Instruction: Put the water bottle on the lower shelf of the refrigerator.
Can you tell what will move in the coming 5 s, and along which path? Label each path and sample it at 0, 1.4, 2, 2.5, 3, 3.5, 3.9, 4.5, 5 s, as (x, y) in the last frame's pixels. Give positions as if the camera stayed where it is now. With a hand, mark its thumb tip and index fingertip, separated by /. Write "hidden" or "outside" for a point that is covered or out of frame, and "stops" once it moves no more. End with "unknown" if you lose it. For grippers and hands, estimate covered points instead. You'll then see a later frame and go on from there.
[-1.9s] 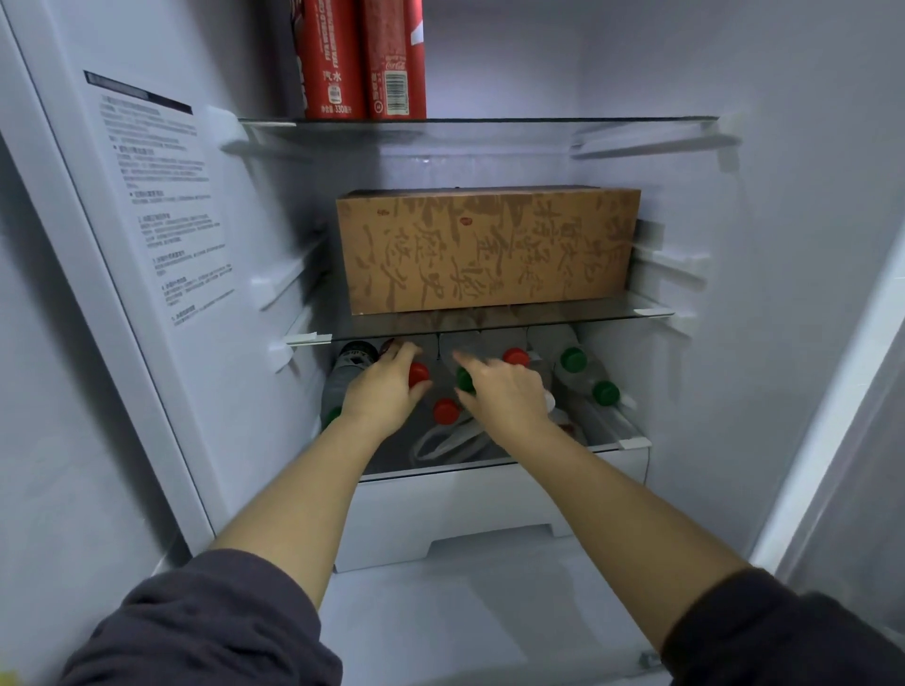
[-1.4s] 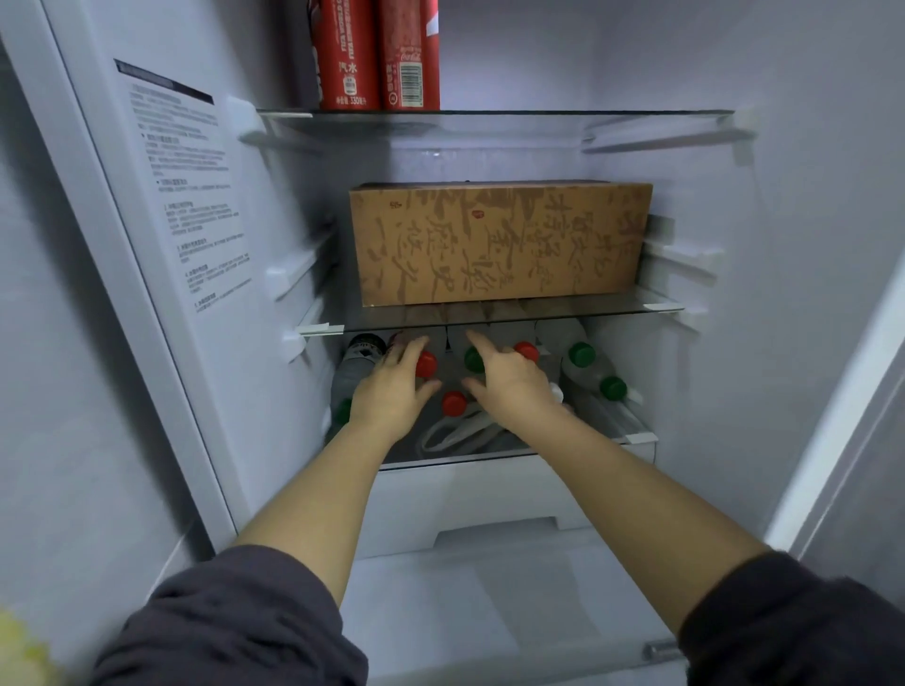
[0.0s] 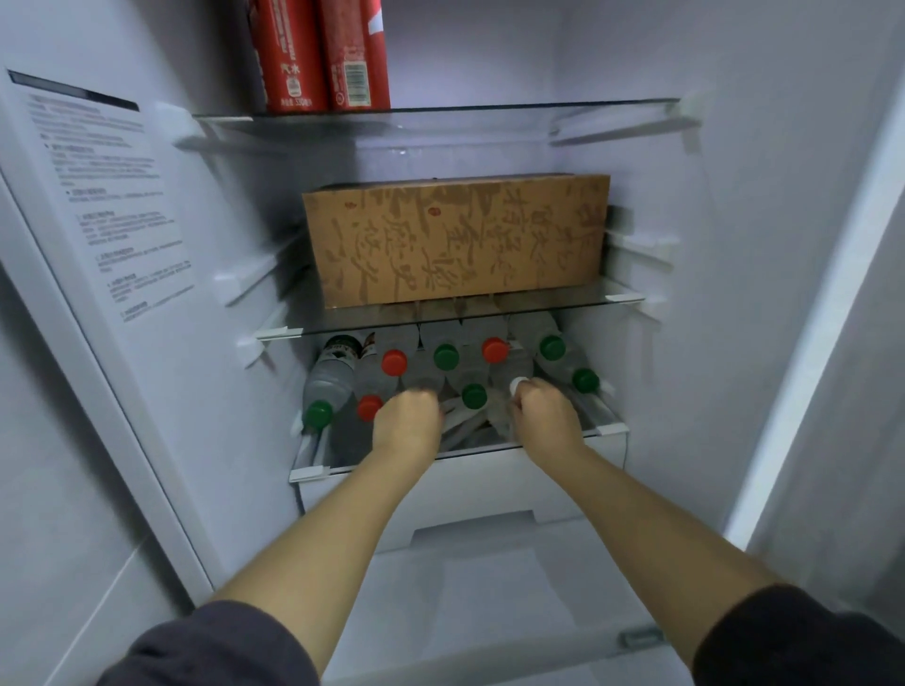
left hand: (424, 409)/(423, 413) (440, 355)/(416, 366) (431, 355)/(402, 343) (445, 368)/(444, 340) (435, 363)/(427, 335) (368, 349)/(365, 353) (397, 357)/(404, 355) (432, 308)/(407, 277) (499, 502)/(471, 436)
right hand: (525, 407)/(522, 416) (502, 354)/(531, 371) (503, 357)/(530, 336) (493, 362)/(496, 335) (498, 362)/(503, 334) (497, 366)/(502, 337) (527, 366)/(525, 342) (491, 287)/(502, 247) (574, 513)/(585, 445)

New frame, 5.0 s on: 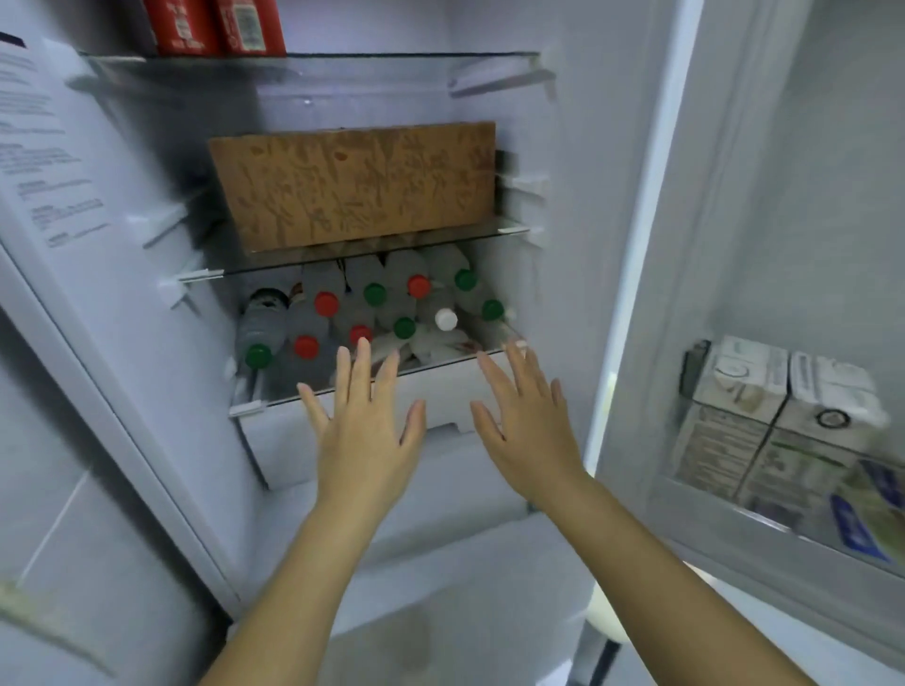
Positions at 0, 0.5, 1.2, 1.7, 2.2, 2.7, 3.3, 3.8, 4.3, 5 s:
left hand: (416, 397)/(390, 350) outside/(675, 678) unknown
right hand: (476, 399)/(483, 348) outside unknown

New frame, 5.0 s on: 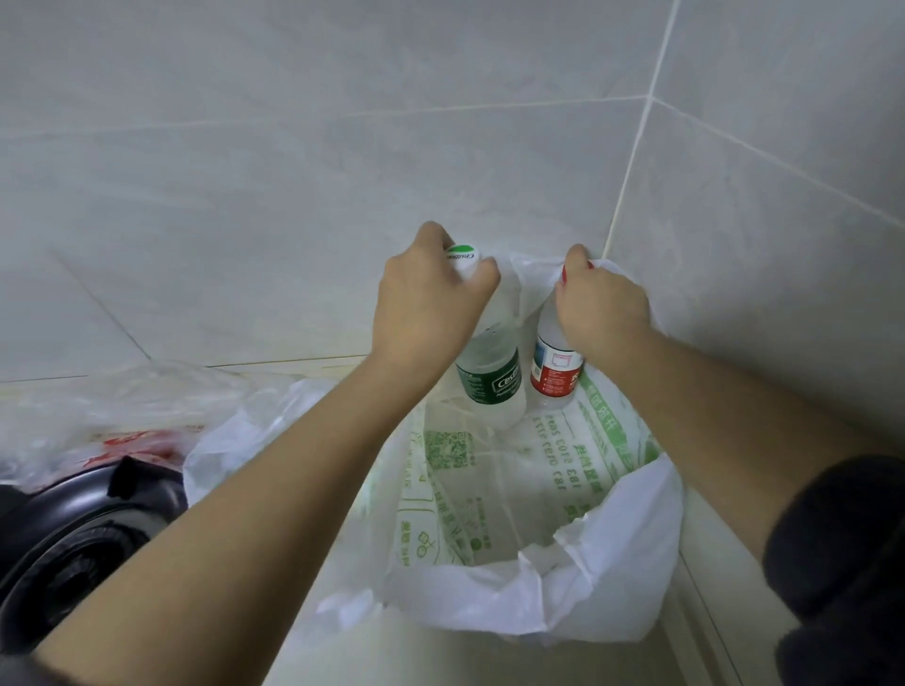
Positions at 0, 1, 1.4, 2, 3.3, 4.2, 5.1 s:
clear water bottle with white cap and green label: (486, 351) outside outside outside outside outside hidden
clear water bottle with red cap and red label: (557, 351) (179, 384) outside outside outside outside outside
left hand: (483, 253)/(452, 264) outside unknown
right hand: (567, 274)/(584, 257) (143, 142)/(152, 88) outside outside outside outside unknown

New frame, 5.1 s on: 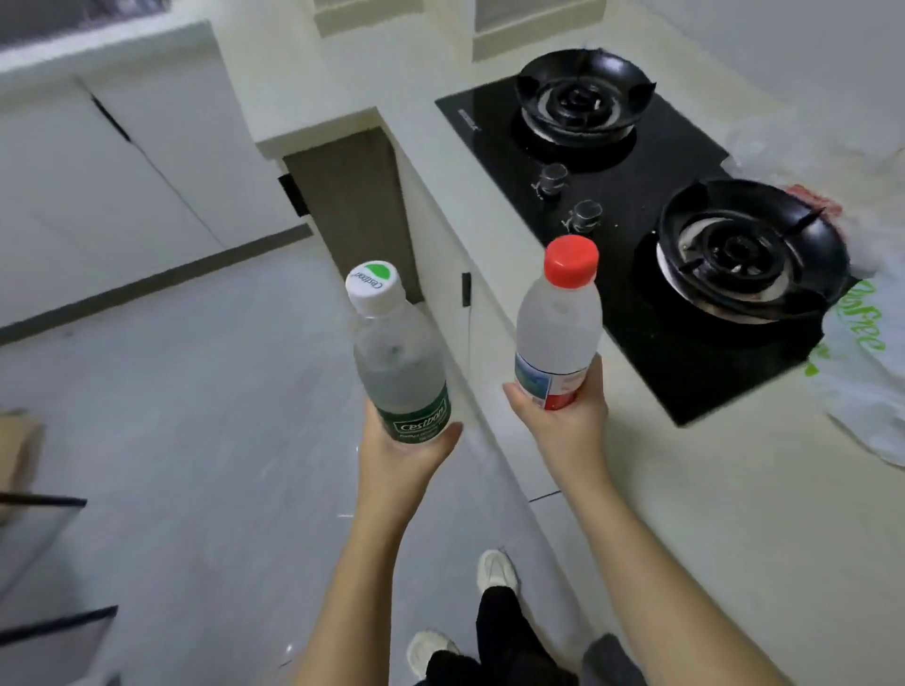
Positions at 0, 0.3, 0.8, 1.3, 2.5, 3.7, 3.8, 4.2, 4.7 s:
clear water bottle with white cap and green label: (400, 368) (117, 525) outside hidden hidden hidden hidden hidden hidden
clear water bottle with red cap and red label: (557, 334) (325, 396) outside hidden hidden hidden hidden hidden hidden
left hand: (463, 426)/(420, 390) (224, 556)/(152, 540) outside unknown
right hand: (505, 390)/(551, 347) (305, 476)/(333, 433) outside outside unknown

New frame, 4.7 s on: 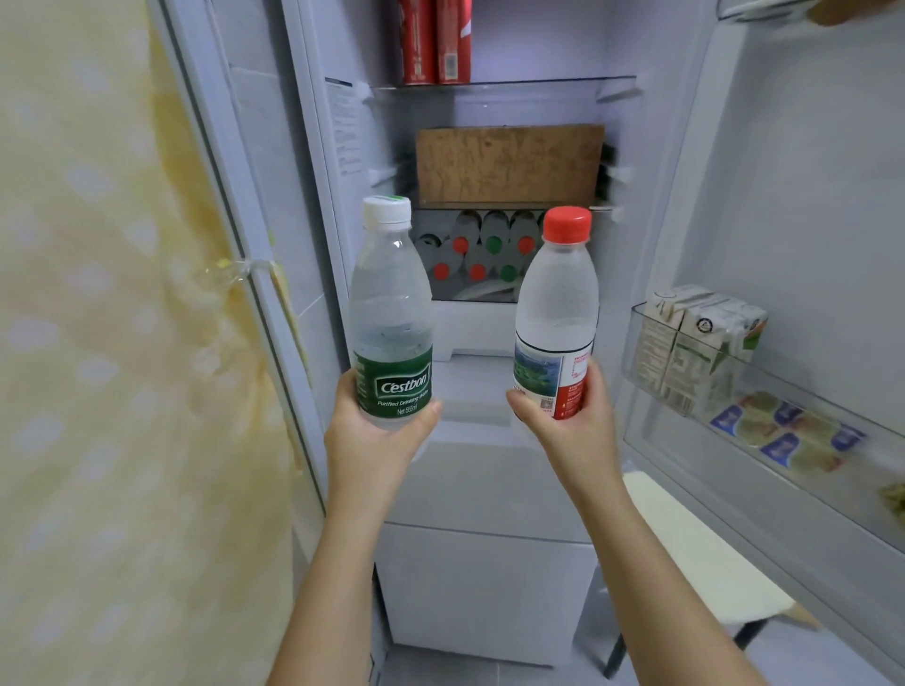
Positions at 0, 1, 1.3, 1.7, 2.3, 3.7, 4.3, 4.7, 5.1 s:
clear water bottle with white cap and green label: (390, 320) (437, 309) (441, 319) (447, 318) (442, 313) (425, 231) (418, 238) (422, 245) (430, 236)
clear water bottle with red cap and red label: (556, 321) (511, 313) (509, 319) (507, 321) (496, 318) stops
left hand: (439, 404)/(387, 365) (455, 349)/(433, 334) (459, 358)/(438, 341) (463, 359)/(444, 341) (452, 290)/(426, 263) (427, 238)/(418, 217) (421, 260)/(412, 236) (424, 274)/(419, 243) (429, 262)/(429, 233)
right hand: (507, 396)/(547, 352) (484, 351)/(515, 334) (485, 355)/(513, 338) (485, 358)/(507, 341) (494, 275)/(522, 254) (495, 282)/(499, 284) stops

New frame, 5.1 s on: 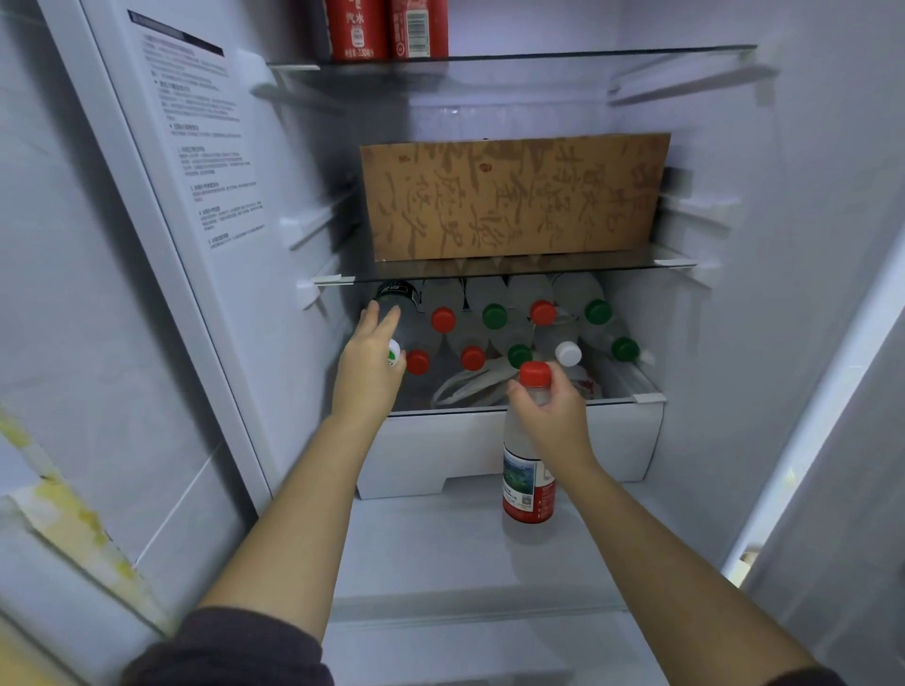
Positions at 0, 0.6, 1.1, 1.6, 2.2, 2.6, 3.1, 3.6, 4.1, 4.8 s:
clear water bottle with red cap and red label: (529, 451) (527, 449) (527, 447) (526, 448) (531, 452) (584, 467) (682, 358) (646, 326) (623, 319) (611, 305)
left hand: (397, 352)/(394, 306) (401, 334)/(392, 295) (401, 328)/(392, 294) (417, 348)/(409, 316) (448, 355)/(441, 335) (536, 367)/(549, 335) (580, 336)/(609, 298) (570, 328)/(592, 295) (561, 328)/(575, 304) (552, 336)/(570, 312)
right hand: (510, 383)/(518, 388) (508, 382)/(516, 387) (508, 382)/(515, 385) (509, 382)/(515, 382) (518, 385)/(535, 395) (582, 405)/(612, 422) (708, 320)/(724, 336) (642, 343)/(664, 336) (624, 351)/(650, 326) (611, 312)/(632, 295)

